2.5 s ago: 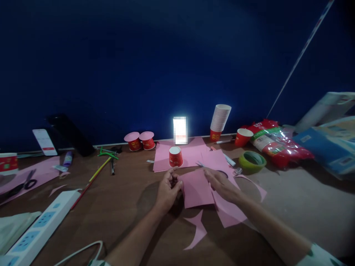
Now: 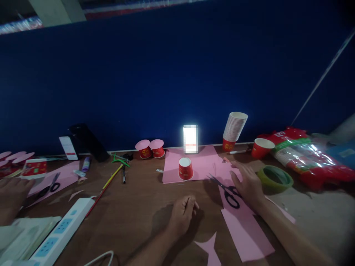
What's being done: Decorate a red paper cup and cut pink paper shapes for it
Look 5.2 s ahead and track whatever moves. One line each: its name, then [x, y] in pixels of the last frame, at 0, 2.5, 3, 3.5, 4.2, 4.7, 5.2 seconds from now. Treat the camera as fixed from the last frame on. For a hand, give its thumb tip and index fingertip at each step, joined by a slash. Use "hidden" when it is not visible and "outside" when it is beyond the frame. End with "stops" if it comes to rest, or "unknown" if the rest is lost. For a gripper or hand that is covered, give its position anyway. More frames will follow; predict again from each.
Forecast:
black-handled scissors: [227, 192] [227, 192] [227, 192] [227, 192] [226, 189] [220, 185] [220, 175]
pink paper square: [248, 236] [199, 193] [200, 197] [199, 197] [196, 194] stops
left hand: [193, 197]/[199, 208] [191, 193]/[192, 197] stops
right hand: [232, 172]/[231, 164] [221, 193]/[217, 180] [210, 195]/[206, 192] [215, 192]/[212, 194] [236, 194]/[229, 189] [221, 187]/[217, 178] [217, 179]/[217, 170]

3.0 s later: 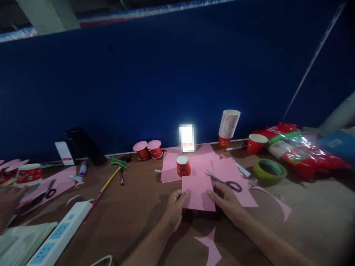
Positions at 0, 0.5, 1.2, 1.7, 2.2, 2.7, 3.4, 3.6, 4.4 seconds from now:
black-handled scissors: [226, 183] [226, 183] [223, 183] [217, 179] [216, 170] [216, 171] [216, 175] [215, 178] [210, 186]
pink paper square: [198, 193] [197, 193] [194, 190] [194, 190] [194, 190] [194, 190] [194, 176] [192, 180] [191, 180]
left hand: [190, 190]/[192, 193] [193, 194]/[194, 194] [191, 191]/[191, 194] [192, 190]/[192, 192] [192, 191]/[192, 195] [192, 191]/[191, 196] [191, 178]/[191, 178] [190, 182]/[190, 183] [188, 182]/[191, 185]
right hand: [207, 189]/[203, 187] [212, 186]/[210, 189] [233, 187]/[226, 184] [218, 181]/[214, 174] [214, 174]/[213, 166] [213, 176]/[213, 166] [215, 180]/[211, 169] [212, 186]/[210, 178] [210, 193]/[203, 185]

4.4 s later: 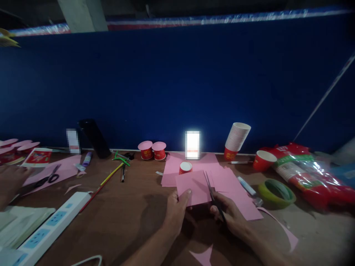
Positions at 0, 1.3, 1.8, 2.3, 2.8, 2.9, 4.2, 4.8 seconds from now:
right hand: [211, 206]/[205, 196] [210, 209]/[204, 198] [209, 208]/[206, 202] [210, 208]/[208, 207] [209, 209]/[207, 206] [210, 209]/[205, 204] [209, 208]/[204, 203] [210, 208]/[205, 199]

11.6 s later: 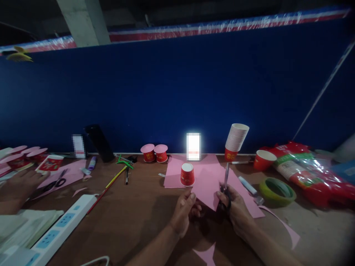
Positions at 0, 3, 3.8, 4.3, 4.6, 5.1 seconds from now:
black-handled scissors: [225, 188] hidden [208, 198] stops
pink paper square: [207, 188] [192, 189] stops
left hand: [195, 193]/[199, 197] [196, 195]/[194, 185] [195, 192]/[196, 188] stops

